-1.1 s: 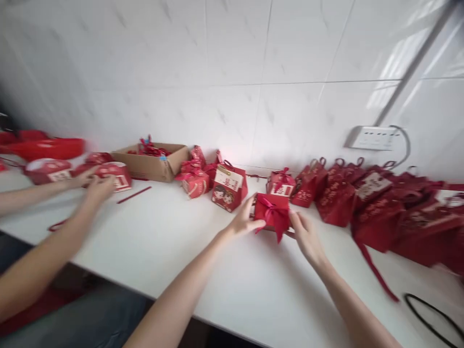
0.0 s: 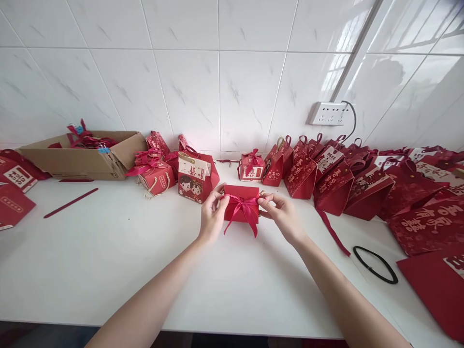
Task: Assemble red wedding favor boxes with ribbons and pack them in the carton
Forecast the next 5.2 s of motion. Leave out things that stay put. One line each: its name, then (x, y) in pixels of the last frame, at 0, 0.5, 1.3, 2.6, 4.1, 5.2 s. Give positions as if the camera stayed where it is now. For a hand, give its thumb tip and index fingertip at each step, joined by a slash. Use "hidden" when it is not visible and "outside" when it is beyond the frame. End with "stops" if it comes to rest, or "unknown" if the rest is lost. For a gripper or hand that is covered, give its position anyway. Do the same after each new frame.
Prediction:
small red favor box with satin bow: (241, 206) (248, 207) (249, 205) (248, 211) hidden outside
left hand: (229, 195)/(226, 205) (234, 200)/(229, 208) (235, 196)/(228, 197) (228, 194)/(233, 191) outside outside
right hand: (259, 197)/(266, 208) (264, 196)/(268, 206) (266, 194)/(269, 206) (259, 234)/(265, 196) unknown

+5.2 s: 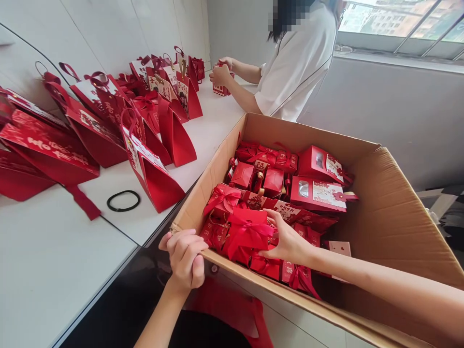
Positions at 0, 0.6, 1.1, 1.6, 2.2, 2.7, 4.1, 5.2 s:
small red favor box with satin bow: (249, 231) (251, 213) hidden hidden hidden hidden hidden hidden
left hand: (197, 256)/(208, 250) (197, 255)/(209, 249) (198, 250)/(208, 245) outside outside unknown
right hand: (260, 252)/(263, 212) (253, 226)/(262, 198) unknown

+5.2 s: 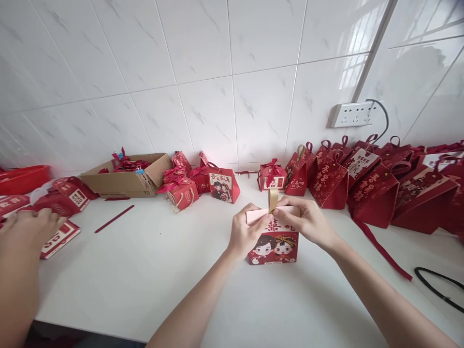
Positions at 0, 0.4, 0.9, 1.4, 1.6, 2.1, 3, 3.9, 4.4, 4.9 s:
cartoon couple favor box with gold loop: (273, 238) (256, 207) (264, 211) (271, 246) (272, 247) (273, 246) (272, 246) (272, 249) (252, 214) (282, 262)
left hand: (272, 215)/(265, 223) (256, 214)/(259, 217) (258, 221)/(262, 210) (267, 216)/(259, 213) (265, 216)/(260, 214) (265, 215)/(261, 213) (266, 217)/(257, 212) (273, 223)/(272, 225) (273, 233)/(275, 215) (270, 216)/(270, 215)
right hand: (273, 211)/(276, 217) (271, 208)/(274, 202) (278, 201)/(273, 203) (272, 214)/(273, 217) (273, 214)/(273, 217) (275, 215)/(273, 219) (274, 221)/(274, 220) (273, 213)/(276, 222) (269, 208)/(269, 207) (276, 209)/(281, 220)

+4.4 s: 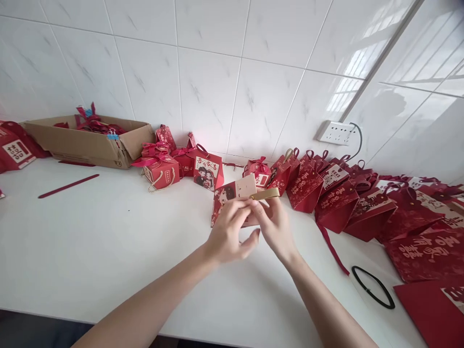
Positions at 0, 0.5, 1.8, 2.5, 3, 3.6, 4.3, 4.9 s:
cartoon couple favor box with gold loop: (236, 203) (258, 251) (257, 246) (247, 217) (246, 223) (246, 222) (265, 241) (258, 241)
left hand: (252, 224)/(258, 208) (253, 208)/(252, 206) (261, 222)/(256, 221) (250, 210)/(249, 210) (252, 219)/(248, 218) (261, 238)/(260, 229) (262, 222)/(256, 219) (260, 220)/(254, 217)
right hand: (253, 200)/(252, 200) (260, 201)/(262, 213) (262, 206)/(260, 206) (252, 205)/(251, 208) (257, 212)/(256, 217) (271, 225)/(264, 227) (296, 202)/(274, 199) (274, 215)/(272, 218)

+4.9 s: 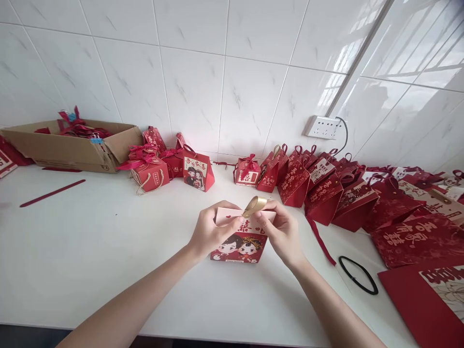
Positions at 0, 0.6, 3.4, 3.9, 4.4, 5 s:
cartoon couple favor box with gold loop: (240, 238) (244, 241) (231, 234) (246, 244) stops
left hand: (243, 216)/(239, 214) (247, 220)/(243, 223) (214, 226)/(205, 205) unknown

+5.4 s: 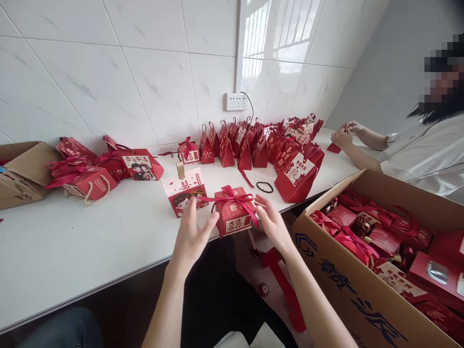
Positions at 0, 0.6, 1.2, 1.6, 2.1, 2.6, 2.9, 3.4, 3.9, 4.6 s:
left hand: (218, 210)/(202, 192) (232, 211)/(231, 210) (220, 178)/(224, 180) (228, 190)/(225, 195) (226, 198)/(222, 204) (222, 197)/(218, 205) (221, 195)/(216, 205) (219, 191)/(214, 203) (230, 183)/(219, 194) (218, 196)/(217, 206)
right hand: (254, 204)/(251, 197) (248, 194)/(245, 196) (248, 193)/(244, 193) (249, 194)/(243, 196) (249, 193)/(242, 196) (237, 212)/(232, 207) (217, 221)/(207, 219) (229, 232)/(220, 228) (262, 192)/(266, 214) (246, 195)/(253, 211)

